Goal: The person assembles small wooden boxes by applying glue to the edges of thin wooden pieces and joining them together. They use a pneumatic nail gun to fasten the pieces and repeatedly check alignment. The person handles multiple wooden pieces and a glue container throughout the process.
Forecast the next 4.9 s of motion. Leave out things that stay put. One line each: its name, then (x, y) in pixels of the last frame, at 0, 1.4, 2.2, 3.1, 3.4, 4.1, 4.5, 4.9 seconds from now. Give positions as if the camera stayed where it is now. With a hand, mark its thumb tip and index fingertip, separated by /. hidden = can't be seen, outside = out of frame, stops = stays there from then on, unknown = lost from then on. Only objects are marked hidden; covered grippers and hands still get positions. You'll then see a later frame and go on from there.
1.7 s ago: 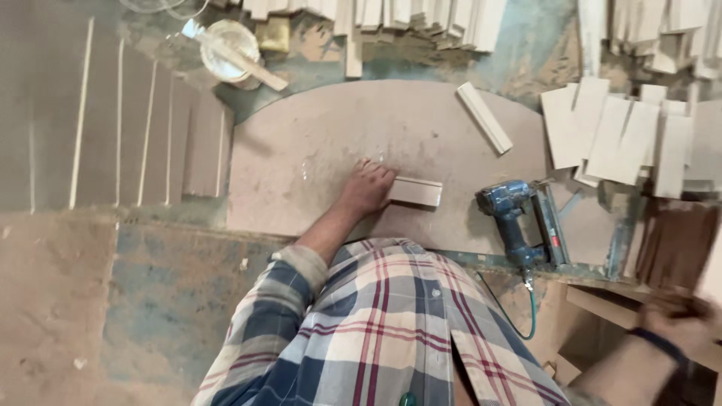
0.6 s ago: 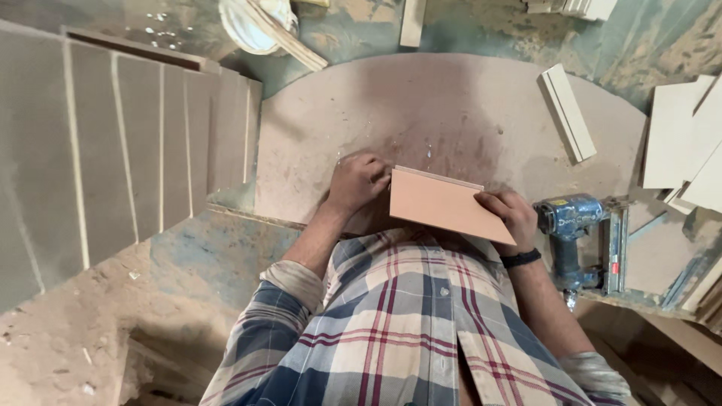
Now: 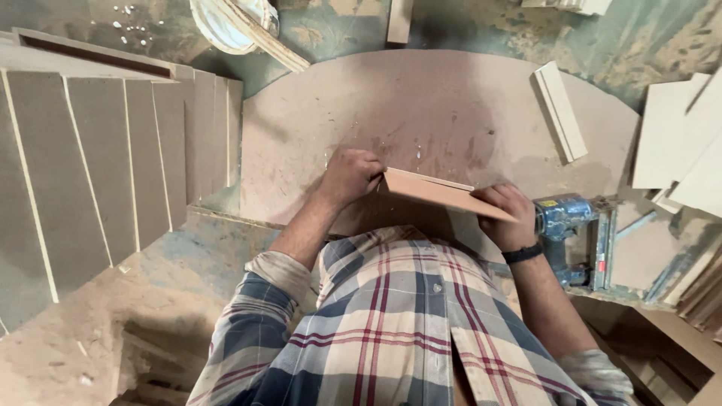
grooved wooden strip: (429, 179) (424, 194) (416, 187) (425, 188) (425, 187) (422, 189) (438, 155) (436, 157)
thin square brown panel: (442, 195) (440, 184) (430, 172) (441, 171) (439, 173) (436, 175) (446, 131) (441, 135)
grooved wooden strip: (561, 112) (561, 112) (540, 111) (499, 211) (496, 200) (536, 205) (469, 204) (396, 198)
left hand: (381, 176)/(380, 172) (387, 175)/(394, 172) (375, 217)/(365, 198) (395, 175)/(400, 158) (393, 166)/(392, 167) (400, 172)/(399, 163) (403, 166)/(399, 165) (398, 167)/(395, 168)
right hand: (481, 207)/(475, 195) (470, 189)/(469, 188) (541, 138)/(553, 126) (498, 221)/(520, 189) (480, 207)/(508, 179) (519, 218)/(533, 198) (476, 229)/(485, 201) (401, 213)/(405, 192)

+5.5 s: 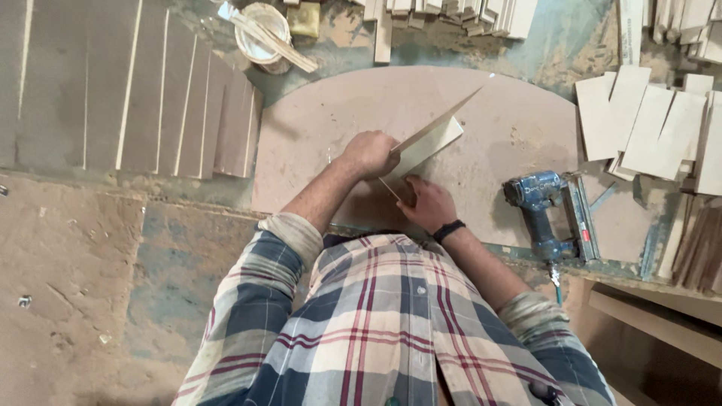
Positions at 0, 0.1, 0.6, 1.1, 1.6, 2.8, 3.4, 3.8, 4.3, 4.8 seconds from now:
grooved wooden strip: (426, 147) (427, 147) (427, 147) (428, 147) (404, 180) (405, 184) stops
thin square brown panel: (434, 122) (433, 123) (435, 122) (433, 122) (414, 159) (410, 170) (409, 174) (410, 173) (412, 183) (412, 178)
grooved wooden strip: (395, 192) (387, 203) (399, 188) (384, 197) (531, 208) (408, 161) (403, 163) (406, 161) (424, 171) (423, 169)
left hand: (394, 156)/(394, 159) (393, 156)/(393, 159) (393, 154)/(393, 158) (394, 154)/(394, 154) (372, 159)/(376, 154) (388, 161)/(396, 150) (385, 166)/(391, 160) (385, 163)/(391, 160) (374, 163)/(376, 147) (349, 186)/(340, 170)
right hand: (393, 210)/(396, 188) (392, 212)/(394, 192) (393, 211)/(395, 191) (402, 213)/(402, 193) (524, 224)/(530, 199) (453, 181)/(421, 161) (451, 186)/(420, 168) (447, 184)/(424, 165) (497, 214)/(507, 193) (595, 180)/(613, 172)

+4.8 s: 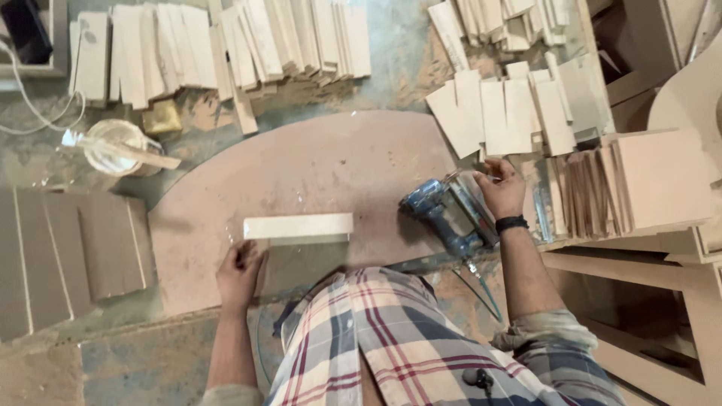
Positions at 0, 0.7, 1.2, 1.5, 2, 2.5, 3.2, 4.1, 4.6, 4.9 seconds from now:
pale wooden side strip: hidden outside (440, 110) (441, 150) (410, 177) (415, 203) (386, 220) (373, 216) stops
pale wooden side strip: hidden hidden hidden hidden (139, 37) (186, 123) (223, 272) (242, 241) (257, 224) (265, 226)
left hand: (261, 251)/(249, 239) (266, 301)/(263, 302) (185, 183)/(179, 174) (279, 65)/(253, 48) (172, 61)/(123, 46) (186, 122)/(182, 94) (208, 286)/(210, 258) (260, 250)/(246, 225) (270, 242)/(264, 216) (273, 243)/(268, 221)
right hand: (471, 172)/(483, 160) (502, 7)/outside (443, 143)/(444, 146) (413, 161)/(418, 159) (391, 184)/(403, 188) (397, 208)/(400, 191) (362, 227)/(362, 223) (356, 228)/(359, 219) stops

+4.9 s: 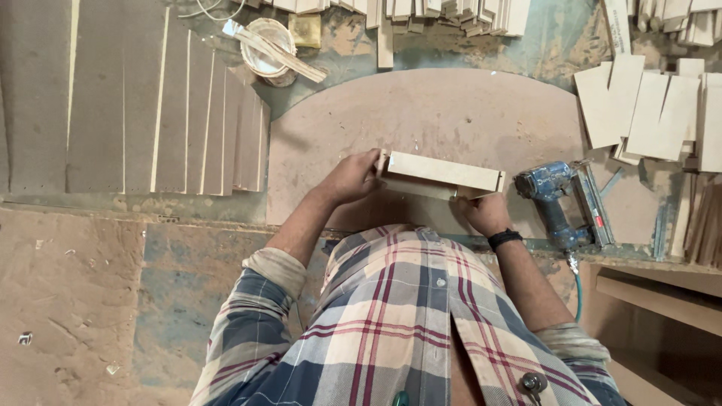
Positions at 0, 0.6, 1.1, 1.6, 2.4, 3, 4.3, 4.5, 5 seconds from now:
grooved wooden strip: (419, 188) (418, 189) (428, 195) (440, 203) hidden hidden hidden hidden hidden
thin square brown panel: (424, 182) (425, 182) (439, 174) (456, 164) (437, 130) (431, 142) (439, 124) (432, 128) (437, 121)
grooved wooden strip: (443, 171) (443, 172) (447, 190) (476, 139) hidden hidden hidden hidden hidden
pale wooden side strip: (481, 189) (481, 190) (495, 190) (513, 190) (459, 127) (451, 114) (450, 123) (450, 117) (460, 108)
pale wooden side strip: (381, 165) (383, 168) (382, 180) (406, 165) hidden hidden hidden hidden hidden
left hand: (383, 184)/(384, 161) (386, 180)/(386, 145) (340, 130)/(350, 125) (379, 134)/(410, 129) (456, 197)/(458, 171) (448, 187)/(444, 176) (446, 189)/(441, 167) (437, 191)/(434, 192) (454, 173)/(460, 155)
right hand: (457, 198)/(462, 189) (455, 198)/(464, 196) (552, 150)/(528, 141) (523, 177)/(510, 159) (467, 159)/(471, 150) (414, 103)/(415, 64) (469, 184)/(466, 171) (475, 188)/(474, 174) (452, 153)/(444, 139)

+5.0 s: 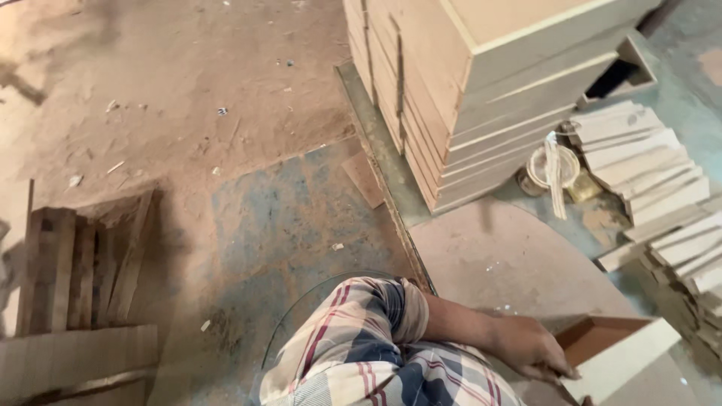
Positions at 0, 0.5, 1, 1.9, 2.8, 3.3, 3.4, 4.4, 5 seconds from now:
thin square brown panel: (592, 342) (598, 338) (614, 359) (610, 358) (601, 354) stops
pale wooden side strip: (620, 361) (623, 360) (636, 382) (632, 380) stops
left hand: (554, 385)/(576, 383) (553, 383)/(573, 379) outside/(580, 397) (562, 397)/(577, 397) (546, 405)/(570, 397) (549, 404)/(576, 398) (550, 403)/(576, 398) (560, 404)/(573, 398) (563, 400)/(578, 396)
right hand: (567, 375)/(574, 360) outside/(587, 395) outside outside outside outside outside outside outside

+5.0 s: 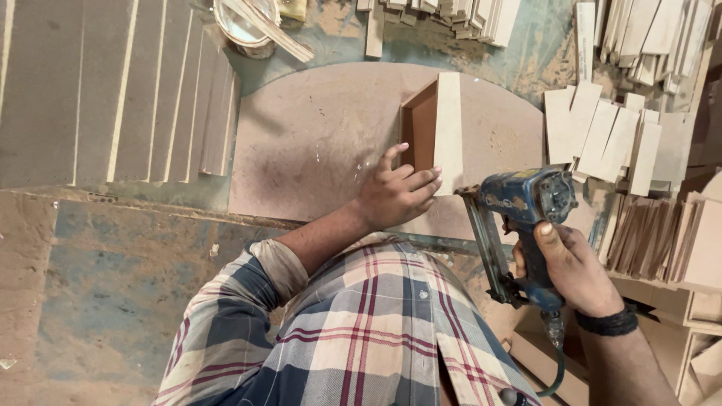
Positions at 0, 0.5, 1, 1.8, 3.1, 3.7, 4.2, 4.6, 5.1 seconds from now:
thin square brown panel: (424, 135) (411, 139) (399, 142) (415, 132) (410, 137) (414, 126) stops
pale wooden side strip: (449, 132) (415, 131) (350, 136) (441, 133) (432, 135) stops
blue pneumatic nail gun: (522, 228) (531, 218) (500, 195) (500, 195) (500, 195) (500, 195) (500, 195) (498, 195) (510, 198)
left hand: (434, 195)/(437, 181) (414, 194)/(402, 166) (368, 167)/(347, 135) (425, 200)/(436, 177) (415, 198)/(426, 183) (423, 200)/(423, 181) (426, 200)/(424, 181) (435, 196)/(421, 183) (438, 198)/(427, 183)
right hand: (541, 226)/(517, 241) (537, 206)/(526, 214) (432, 199)/(452, 160) (443, 197)/(439, 174) (440, 198)/(436, 184) (440, 197)/(437, 182) (458, 194)/(470, 176) (460, 202)/(490, 185) (437, 197)/(439, 189)

